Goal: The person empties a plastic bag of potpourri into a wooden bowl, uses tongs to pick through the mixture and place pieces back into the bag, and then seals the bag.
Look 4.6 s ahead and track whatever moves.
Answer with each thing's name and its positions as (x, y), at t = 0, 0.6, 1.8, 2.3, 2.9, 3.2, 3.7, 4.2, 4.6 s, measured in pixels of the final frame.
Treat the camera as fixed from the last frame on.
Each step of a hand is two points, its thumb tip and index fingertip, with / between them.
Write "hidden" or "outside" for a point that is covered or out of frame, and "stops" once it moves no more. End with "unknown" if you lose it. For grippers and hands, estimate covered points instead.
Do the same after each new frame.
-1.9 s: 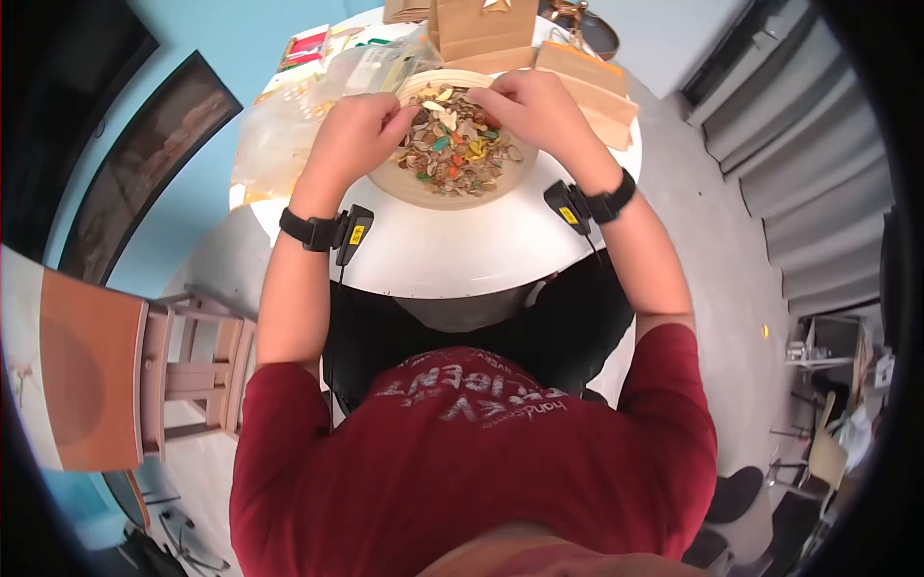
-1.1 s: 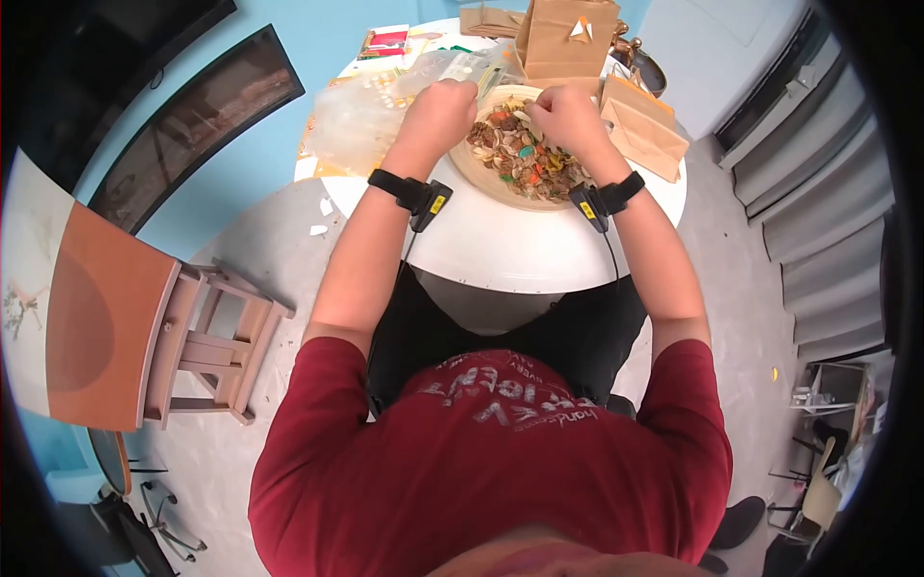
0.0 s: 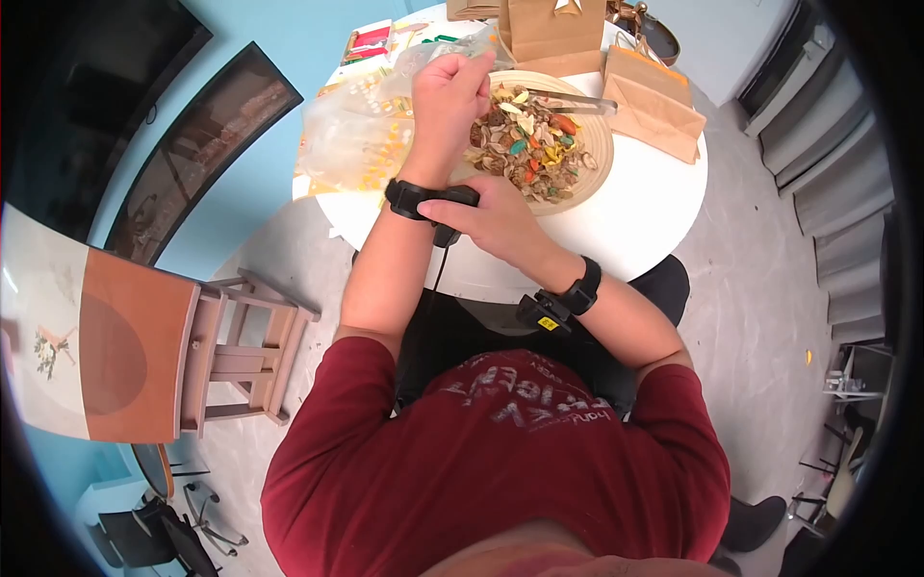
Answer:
clear zip bag with green and yellow seal: (361, 137) (361, 137) (387, 99) (444, 152) (428, 151) (427, 153) (461, 171) (404, 135) (357, 130)
left hand: (488, 56)/(478, 84) (455, 130)/(425, 85) (413, 104)/(417, 74) (460, 121)/(471, 89) (416, 116)/(419, 109) (417, 122)/(423, 114) (435, 130)/(445, 126) (382, 118)/(389, 90) (336, 110)/(343, 79)
right hand: (425, 208)/(447, 224) (545, 106)/(563, 75) (548, 133)/(536, 128) (505, 138)/(489, 126) (556, 130)/(549, 124) (557, 152)/(555, 145) (539, 130)/(547, 132) (553, 113)/(553, 107) (545, 133)/(547, 125)

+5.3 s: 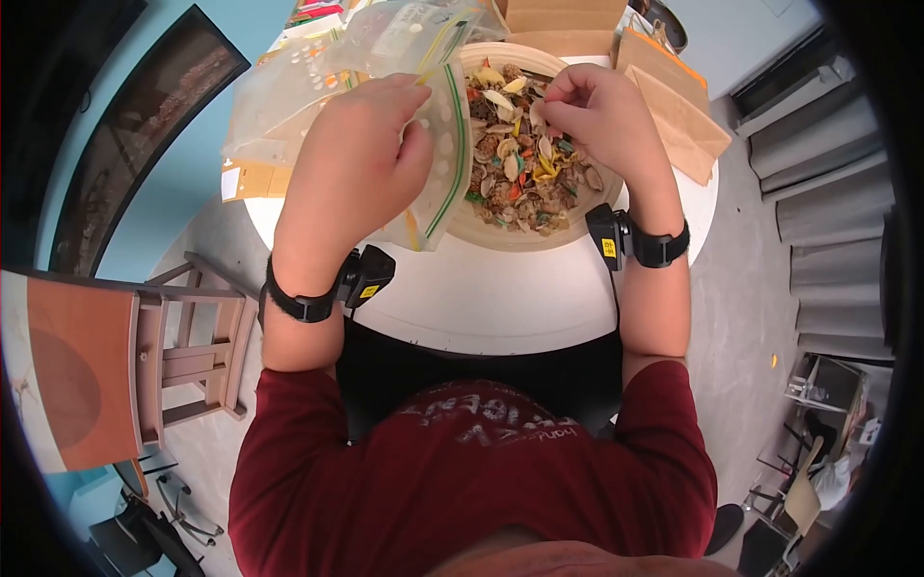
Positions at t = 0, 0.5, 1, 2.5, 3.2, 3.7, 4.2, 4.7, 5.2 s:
clear zip bag with green and yellow seal: (430, 162) (421, 147) (413, 141) (428, 134) (442, 148) (346, 116) (402, 134) (442, 142) (409, 123)
left hand: (411, 124)/(429, 87) (388, 112)/(402, 79) (385, 110)/(397, 74) (419, 86)/(412, 73) (407, 107)/(441, 70) (291, 119)/(314, 51) (345, 120)/(367, 93) (396, 125)/(418, 105) (351, 111)/(376, 83)
right hand: (546, 110)/(554, 109) (546, 122)/(548, 111) (545, 145)/(553, 135) (541, 109)/(537, 95) (531, 119)/(524, 98) (558, 149)/(546, 136) (547, 153)/(548, 146) (539, 107)/(544, 91) (566, 144)/(555, 123)

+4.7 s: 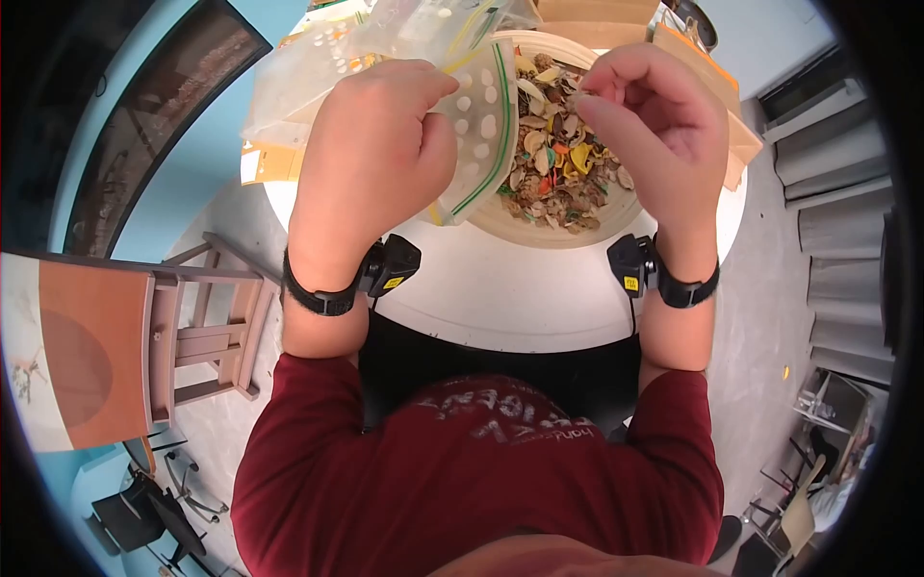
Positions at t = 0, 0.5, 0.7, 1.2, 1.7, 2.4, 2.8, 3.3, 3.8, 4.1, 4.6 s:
clear zip bag with green and yellow seal: (474, 133) (439, 111) (430, 107) (453, 118) (476, 133) (448, 119) (468, 123) (472, 128) (391, 93) (409, 104) (452, 118)
round tan and green potpourri piece: hidden hidden hidden hidden hidden (540, 142) (551, 104) (489, 132) hidden hidden hidden
left hand: (424, 113)/(448, 92) (377, 97)/(404, 68) (366, 99)/(392, 72) (394, 108)/(418, 79) (423, 120)/(454, 89) (392, 113)/(423, 77) (414, 126)/(440, 94) (422, 131)/(450, 95) (331, 94)/(352, 53) (344, 97)/(366, 61) (390, 111)/(408, 86)
right hand: (578, 103)/(584, 86) (600, 141)/(588, 117) (586, 145)/(572, 125) (563, 145)/(562, 134) (537, 119)/(528, 114) (550, 152)/(554, 133) (551, 123)/(567, 109) (509, 141)/(504, 109) (567, 118)/(560, 96) (544, 145)/(545, 117) (554, 140)/(549, 127)

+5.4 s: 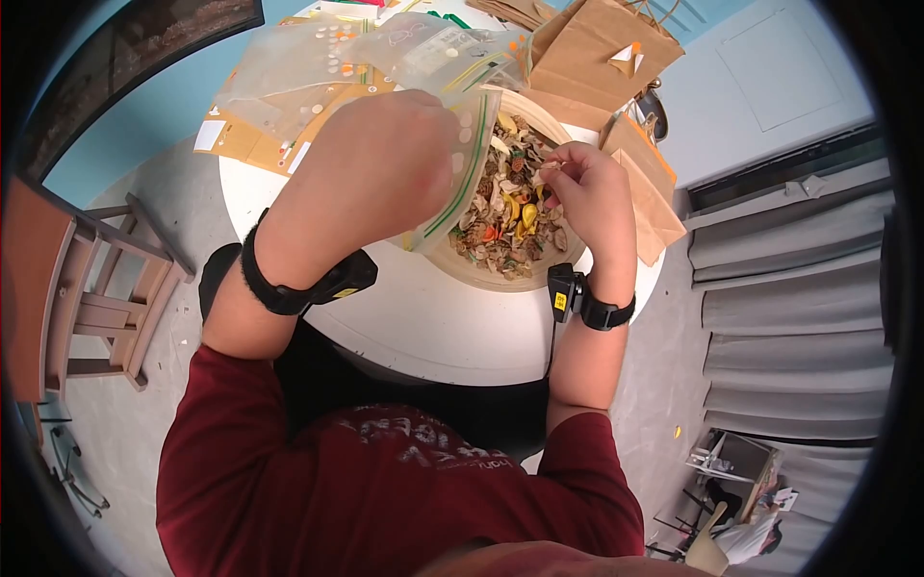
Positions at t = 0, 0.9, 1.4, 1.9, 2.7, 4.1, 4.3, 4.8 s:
clear zip bag with green and yellow seal: (465, 162) (467, 164) (463, 157) (457, 151) (461, 157) (458, 149) (416, 107) (435, 120)
thin beige dried petal: (550, 167) (629, 155) hidden hidden hidden hidden hidden hidden
left hand: (420, 147)/(436, 131) (424, 149)/(440, 133) (412, 141)/(432, 123) (403, 133)/(423, 115) (408, 136)/(428, 118) (406, 122)/(430, 102) (360, 88)/(389, 57) (379, 104)/(406, 75)
right hand: (550, 172)/(550, 165) (649, 160)/(664, 152) (594, 167)/(597, 141) (538, 187)/(529, 170) (515, 195)/(524, 175) (509, 186)/(489, 157) (533, 178)/(517, 159) (519, 192)/(512, 174)

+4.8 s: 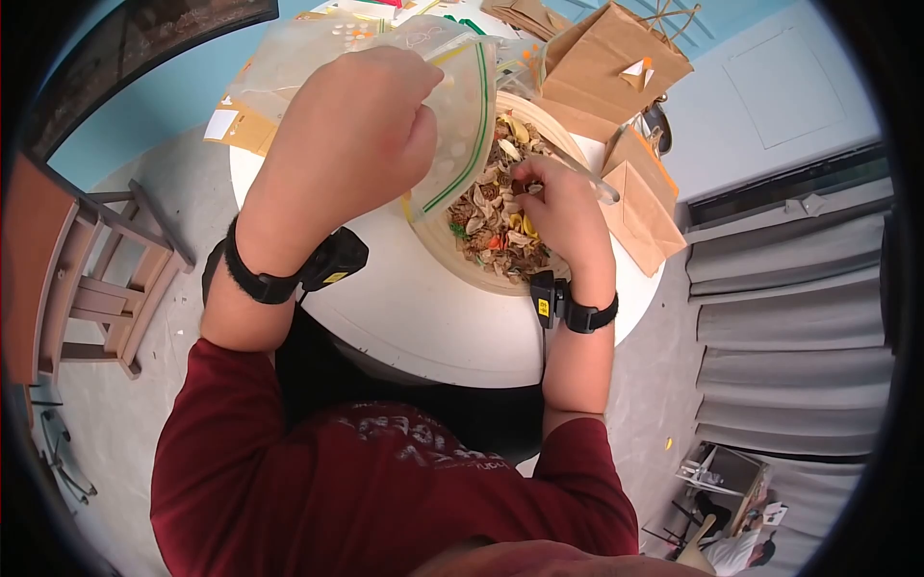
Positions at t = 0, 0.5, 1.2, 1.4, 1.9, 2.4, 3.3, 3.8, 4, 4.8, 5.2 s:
clear zip bag with green and yellow seal: (456, 123) (471, 146) (485, 161) (479, 154) (466, 143) (468, 149) (463, 142) (466, 147) (466, 147) (461, 142) (423, 108)
left hand: (403, 103)/(430, 77) (417, 122)/(441, 104) (434, 142)/(454, 125) (424, 136)/(448, 118) (412, 117)/(435, 96) (415, 122)/(439, 104) (406, 115)/(430, 99) (410, 119)/(435, 101) (410, 118)/(435, 101) (408, 113)/(430, 95) (367, 76)/(396, 50)
right hand: (527, 198)/(522, 180) (530, 203)/(533, 195) (548, 193)/(543, 162) (563, 180)/(551, 152) (498, 208)/(498, 188) (544, 180)/(568, 170) (513, 201)/(517, 185) (512, 200)/(523, 187) (512, 198)/(521, 186) (551, 181)/(545, 152) (503, 238)/(495, 222)

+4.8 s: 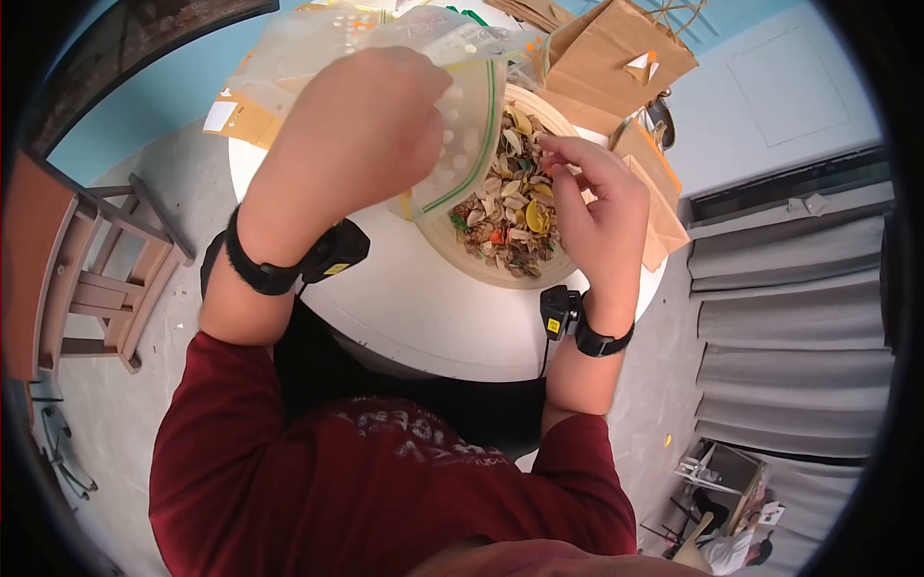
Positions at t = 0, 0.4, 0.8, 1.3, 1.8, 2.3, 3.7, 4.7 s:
clear zip bag with green and yellow seal: (463, 133) (424, 97) (458, 145) (473, 153) (438, 123) (461, 141) (427, 110) (450, 129)
left hand: (408, 103)/(432, 84) (367, 64)/(397, 38) (405, 111)/(428, 92) (422, 125)/(442, 108) (387, 84)/(412, 66) (410, 112)/(430, 97) (379, 75)/(407, 53) (395, 96)/(415, 77)
right hand: (555, 173)/(549, 143) (505, 231)/(498, 215) (513, 210)/(527, 194) (509, 180)/(513, 156) (483, 208)/(471, 193) (531, 167)/(551, 151) (492, 185)/(488, 173) (503, 210)/(499, 183)

